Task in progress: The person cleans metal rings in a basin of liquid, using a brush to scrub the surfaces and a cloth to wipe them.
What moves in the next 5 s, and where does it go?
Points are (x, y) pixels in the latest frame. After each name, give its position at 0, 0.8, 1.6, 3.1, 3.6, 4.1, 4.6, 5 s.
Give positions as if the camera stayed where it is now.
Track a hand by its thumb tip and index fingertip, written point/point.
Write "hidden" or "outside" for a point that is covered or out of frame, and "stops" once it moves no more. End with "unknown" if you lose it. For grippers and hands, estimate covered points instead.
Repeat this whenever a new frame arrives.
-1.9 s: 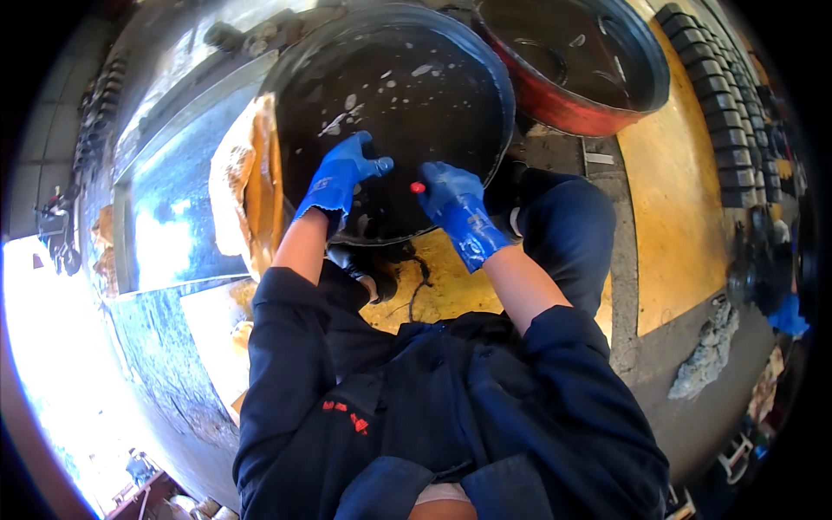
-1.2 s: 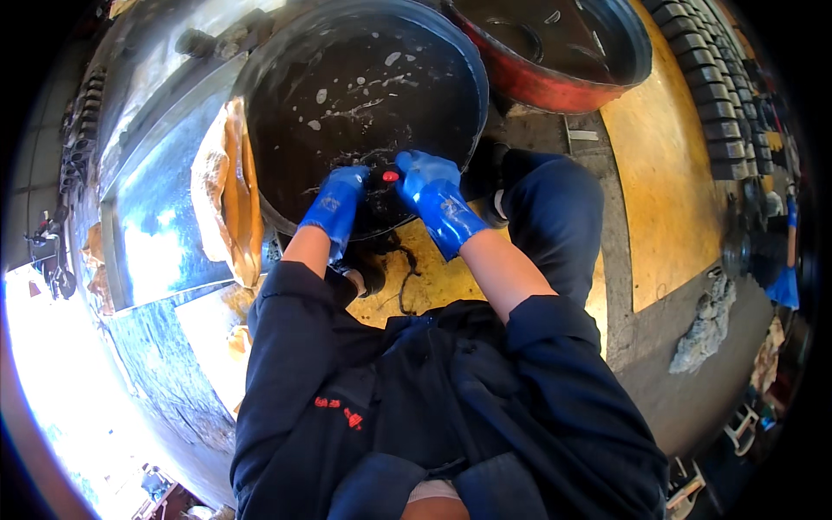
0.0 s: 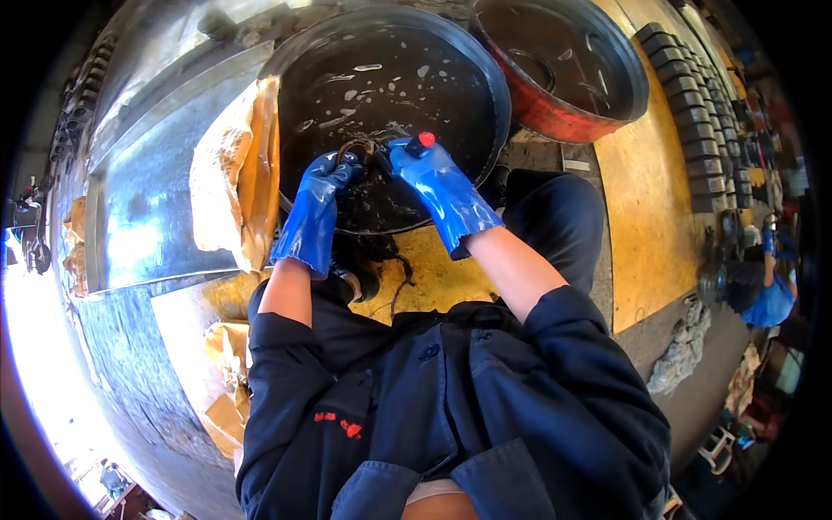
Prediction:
brush with red-tipped black handle: (415, 147) (384, 137) (416, 145) (373, 193) (419, 197) (411, 184) stops
copper-colored metal ring: (356, 155) (345, 160) (348, 162) (338, 153) (359, 154) (243, 162) hidden hidden
left hand: (352, 165)/(354, 157) (333, 152)/(342, 152) (329, 152)/(341, 153) (334, 154)/(339, 150) (360, 167)/(360, 160) (238, 160)/(243, 163) (201, 162)/(187, 155) (370, 151)/(353, 128)
right hand: (393, 155)/(390, 155) (365, 142)/(362, 153) (398, 155)/(400, 155) (367, 196)/(357, 176) (418, 189)/(410, 171) (414, 185)/(411, 173) (415, 185)/(413, 172) (416, 190)/(418, 180)

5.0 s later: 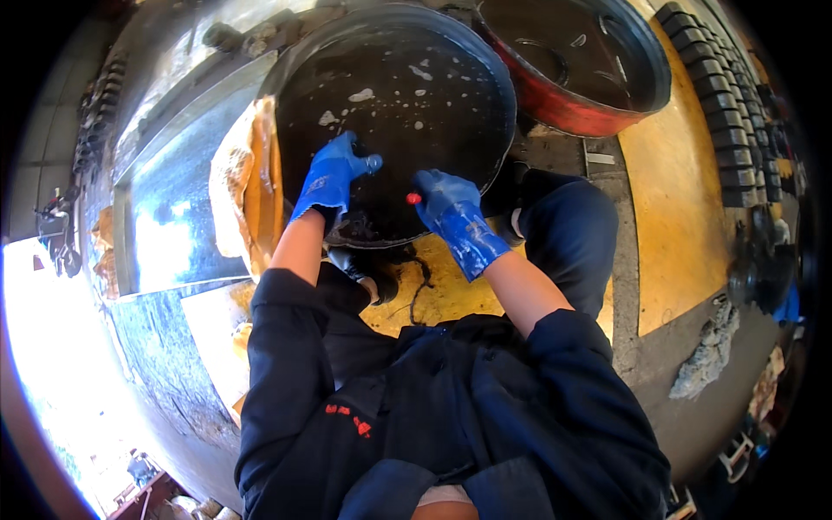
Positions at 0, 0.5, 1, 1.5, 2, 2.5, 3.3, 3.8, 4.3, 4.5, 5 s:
brush with red-tipped black handle: (417, 198) (413, 202) (411, 198) (410, 190) (418, 184) (378, 174) (413, 156) (392, 141) (379, 181) (395, 170) (411, 150)
copper-colored metal ring: hidden hidden hidden hidden (363, 192) (355, 185) (349, 166) (345, 161) (355, 172) stops
left hand: (373, 160)/(356, 136) (383, 187)/(379, 172) (395, 202)/(397, 202) (374, 216)/(381, 200) (352, 196)/(350, 191) (348, 180)/(353, 178) (342, 169)/(343, 162) (342, 170)/(351, 166) (336, 163)/(348, 164) stops
right hand: (422, 198)/(423, 186) (426, 201)/(424, 189) (423, 203)/(423, 190) (416, 198)/(422, 188) (421, 197)/(429, 191) (369, 183)/(363, 174) (391, 171)/(394, 176) (371, 152)/(369, 157) (367, 197)/(369, 190) (383, 179)/(391, 173) (389, 157)/(393, 150)

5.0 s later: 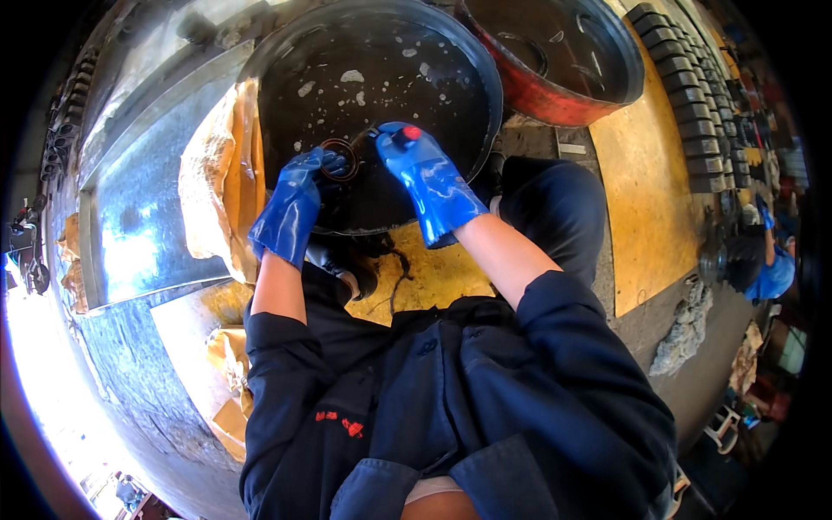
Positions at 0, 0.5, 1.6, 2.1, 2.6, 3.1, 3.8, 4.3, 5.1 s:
brush with red-tipped black handle: (402, 135) (397, 129) (395, 175) (409, 171) (406, 172) (405, 185) (404, 180) (403, 179) (408, 168)
copper-colored metal ring: (337, 159) (344, 147) (341, 139) (224, 167) hidden hidden hidden hidden hidden
left hand: (318, 149)/(330, 152) (327, 151)/(334, 147) (344, 163)/(344, 149) (229, 168)/(233, 167) (199, 152)/(190, 151) (384, 166)/(375, 149) (410, 161)/(409, 144) (392, 187)/(393, 177) (355, 179)/(356, 168)
right hand: (380, 142)/(383, 135) (381, 141)/(386, 147) (398, 176)/(392, 160) (411, 175)/(412, 166) (411, 175)/(412, 167) (411, 185)/(420, 173) (419, 180)/(418, 172) (412, 188)/(418, 175) (420, 181)/(421, 175)

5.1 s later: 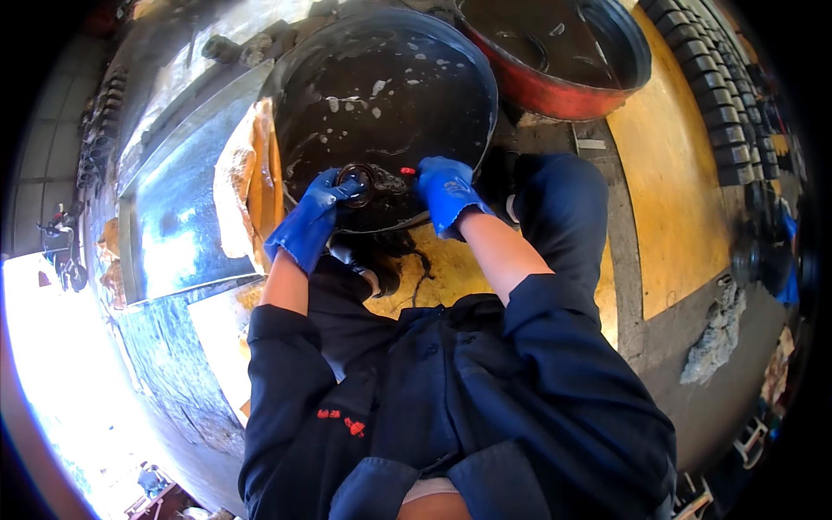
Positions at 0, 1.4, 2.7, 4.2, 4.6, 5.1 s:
brush with red-tipped black handle: (412, 172) (354, 169) (365, 176) (379, 137) (417, 179) (410, 175)
copper-colored metal ring: (354, 185) (352, 183) (344, 170) (340, 155) (344, 151) (247, 176)
left hand: (361, 185)/(363, 175) (356, 179)/(357, 168) (326, 161)/(344, 166) (334, 156)/(341, 153) (346, 165)/(347, 158) (246, 181)/(253, 179)
right hand: (423, 183)/(426, 177) (348, 170)/(344, 160) (361, 189)/(356, 179) (370, 149)/(377, 162) (409, 177)/(409, 166) (408, 181)/(410, 172)

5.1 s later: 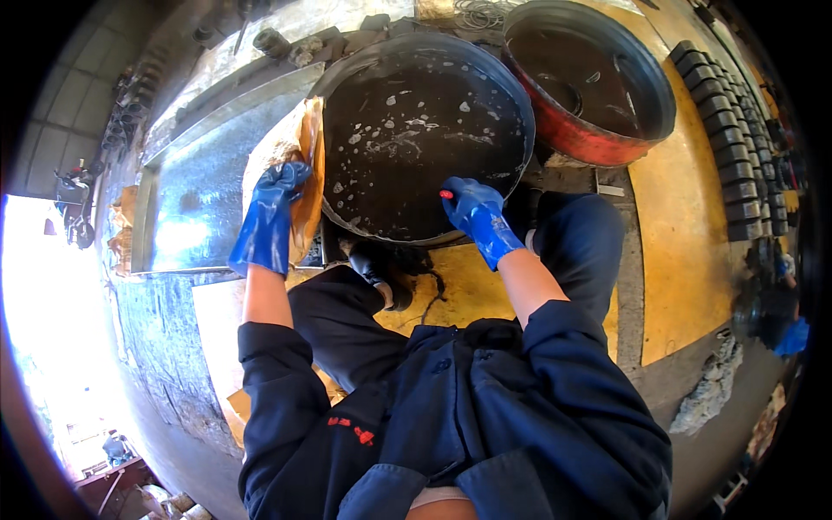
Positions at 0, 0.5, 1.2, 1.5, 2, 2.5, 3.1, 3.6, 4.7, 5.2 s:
brush with red-tipped black handle: (449, 195) (451, 196) (439, 206) (439, 203) (438, 200) (458, 166) (410, 161) (457, 170) (431, 169) (450, 162)
brown paper bag: (291, 156) (309, 165) (288, 177) stops
left hand: (293, 169)/(298, 168) (305, 140)/(292, 126) (432, 205)/(424, 195) (431, 211)/(428, 207) (414, 215)/(414, 205) (386, 185)/(390, 179) (393, 179)/(396, 175) (390, 174)/(392, 170) (375, 166)/(384, 168) (375, 169)/(384, 170)
right hand: (446, 200)/(449, 192) (451, 201)/(455, 194) (445, 210)/(453, 199) (447, 205)/(452, 197) (448, 207)/(451, 200) (437, 175)/(434, 173) (406, 172)/(403, 160) (436, 180)/(439, 188) (415, 179)/(417, 174) (432, 165)/(435, 163)

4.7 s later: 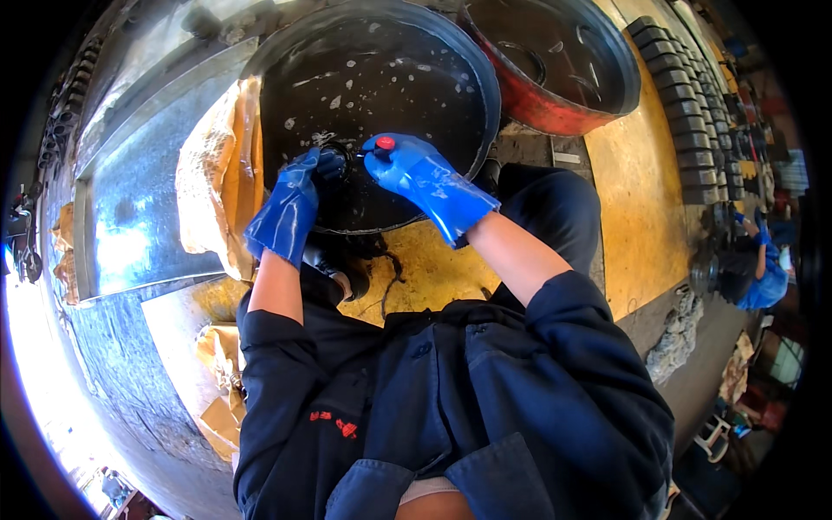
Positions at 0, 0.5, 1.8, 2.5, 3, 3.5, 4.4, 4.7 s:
brush with red-tipped black handle: (381, 149) (399, 138) (390, 147) (379, 185) (403, 175) (406, 176) (408, 185) (408, 182)
dark metal ring: (330, 161) (334, 162) (327, 152) (318, 157) (222, 146) hidden hidden hidden
brown paper bag: (221, 175) (221, 175) (221, 175) (221, 175) (221, 175) (222, 158) (225, 177) (225, 177)
left hand: (315, 150)/(324, 151) (315, 154)/(324, 154) (321, 152)/(327, 147) (342, 156)/(341, 148) (225, 154)/(233, 149) (204, 180)/(187, 166) (384, 180)/(379, 172) (378, 171)/(374, 157)
right hand: (364, 163)/(365, 156) (380, 144)/(382, 141) (377, 157)/(381, 159) (393, 179)/(389, 158) (403, 179)/(401, 167) (404, 181)/(404, 171) (412, 190)/(408, 174) (412, 185)/(410, 175)

